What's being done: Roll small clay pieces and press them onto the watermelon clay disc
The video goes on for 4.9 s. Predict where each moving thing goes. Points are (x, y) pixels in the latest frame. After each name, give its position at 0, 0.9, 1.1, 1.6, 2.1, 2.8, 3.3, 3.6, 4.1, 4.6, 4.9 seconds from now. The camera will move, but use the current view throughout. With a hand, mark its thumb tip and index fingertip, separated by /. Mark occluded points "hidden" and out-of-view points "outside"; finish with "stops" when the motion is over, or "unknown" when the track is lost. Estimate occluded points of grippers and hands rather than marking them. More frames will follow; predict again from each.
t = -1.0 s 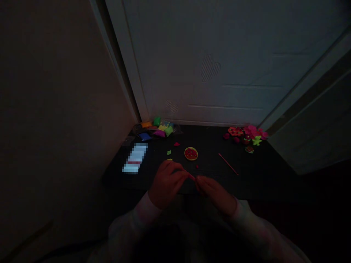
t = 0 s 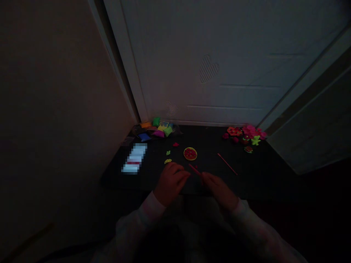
pink plastic clay knife: (196, 172) (214, 165) stops
right hand: (202, 172)/(202, 185) (193, 181)/(191, 177) (195, 180)/(191, 179) (194, 183)/(192, 180) (191, 176)/(191, 178) (197, 188)/(191, 184) stops

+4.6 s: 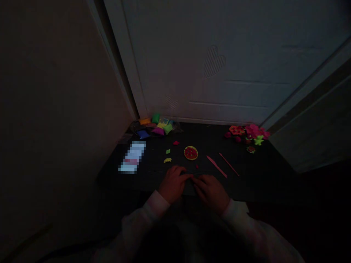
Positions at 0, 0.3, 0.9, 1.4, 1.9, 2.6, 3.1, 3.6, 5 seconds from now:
small red clay ball: (197, 167) (197, 167) (197, 167) (197, 167) (197, 167) (197, 167) (197, 167) (197, 167) (205, 184)
tiny red clay scrap: (192, 177) (192, 176) (191, 174) (190, 173) (190, 172) (196, 182) (196, 181) (190, 176) (200, 183)
left hand: (185, 181)/(193, 176) (185, 180)/(193, 176) (185, 179)/(192, 174) (183, 177)/(190, 172) (184, 177)/(190, 172) (196, 183)/(199, 183) (196, 186)/(197, 181) (191, 178)/(191, 175) (200, 188)/(202, 184)
right hand: (196, 187)/(190, 179) (197, 188)/(191, 182) (197, 187)/(191, 179) (195, 184)/(190, 176) (194, 176)/(190, 174) (198, 188)/(195, 185) (199, 184)/(197, 183) (204, 171)/(200, 168) (207, 189)/(206, 186)

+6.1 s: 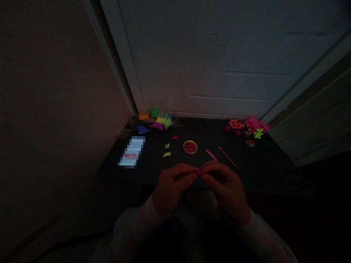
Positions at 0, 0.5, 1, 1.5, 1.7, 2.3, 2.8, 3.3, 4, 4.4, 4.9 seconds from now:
red clay lump: (175, 137) (175, 137) (175, 137) (175, 137) (175, 137) (187, 159) (191, 174) (186, 171) (174, 140) stops
small red clay ball: (200, 172) (199, 173) (197, 163) stops
thin red clay piece: hidden hidden hidden hidden hidden hidden hidden (212, 164) (196, 166) (200, 168) (203, 173)
left hand: (195, 176)/(200, 172) (196, 176)/(200, 173) (167, 157)/(169, 154) (167, 146)/(168, 142) (173, 141)/(173, 137) (187, 162)/(188, 158) (192, 176)/(192, 174) (188, 175)/(188, 174) (176, 139)/(176, 139) (174, 137)/(173, 135) (182, 157)/(184, 155)
right hand: (202, 177)/(203, 174) (200, 178)/(201, 176) (198, 164)/(197, 163) (197, 165)/(195, 163) (196, 165)/(196, 161) (197, 167)/(194, 160) (193, 179)/(189, 177) (212, 165)/(209, 161) (202, 163)/(198, 162) (201, 168)/(198, 168) (203, 167)/(202, 174)

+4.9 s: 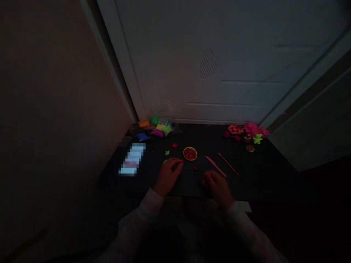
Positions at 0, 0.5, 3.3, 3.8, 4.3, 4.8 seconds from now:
thin red clay piece: (203, 180) (201, 178) hidden (196, 175) (191, 183) (190, 181)
left hand: (182, 164)/(184, 162) (183, 168)/(185, 169) (184, 175)/(186, 170) (182, 168)/(184, 167) stops

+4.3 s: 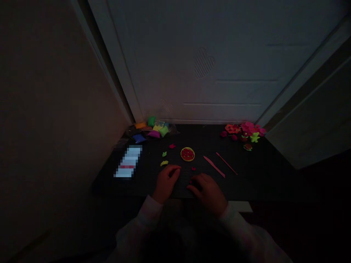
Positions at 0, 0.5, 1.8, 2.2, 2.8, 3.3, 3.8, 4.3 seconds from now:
thin red clay piece: (189, 185) (188, 183) (187, 179) (188, 178) (189, 175) (189, 181) hidden hidden
right hand: (189, 187)/(190, 180) (191, 196)/(187, 182) (188, 198)/(186, 181) (186, 199)/(184, 181) (188, 193)/(187, 176) (189, 183)/(187, 182) (187, 192)/(187, 178) (183, 199)/(183, 182)

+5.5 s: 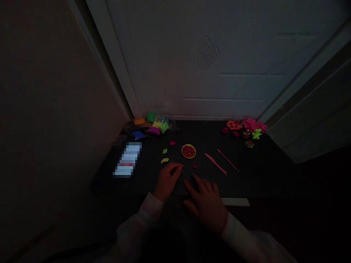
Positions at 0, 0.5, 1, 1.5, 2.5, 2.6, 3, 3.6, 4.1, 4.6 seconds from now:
left hand: (181, 167)/(184, 167) (181, 168)/(184, 167) (182, 170)/(186, 168) (181, 168)/(185, 168) (181, 168)/(184, 168) (181, 168)/(184, 168) (181, 168)/(184, 167) (181, 168)/(184, 168) (180, 168)/(184, 167) (185, 180)/(188, 175)
right hand: (189, 195)/(188, 178) (188, 195)/(187, 177) (193, 189)/(191, 172) (190, 193)/(188, 176) (187, 193)/(186, 174) (187, 193)/(186, 174) (187, 194)/(186, 175) (186, 195)/(185, 175) (186, 195)/(184, 175) (220, 168)/(218, 168)

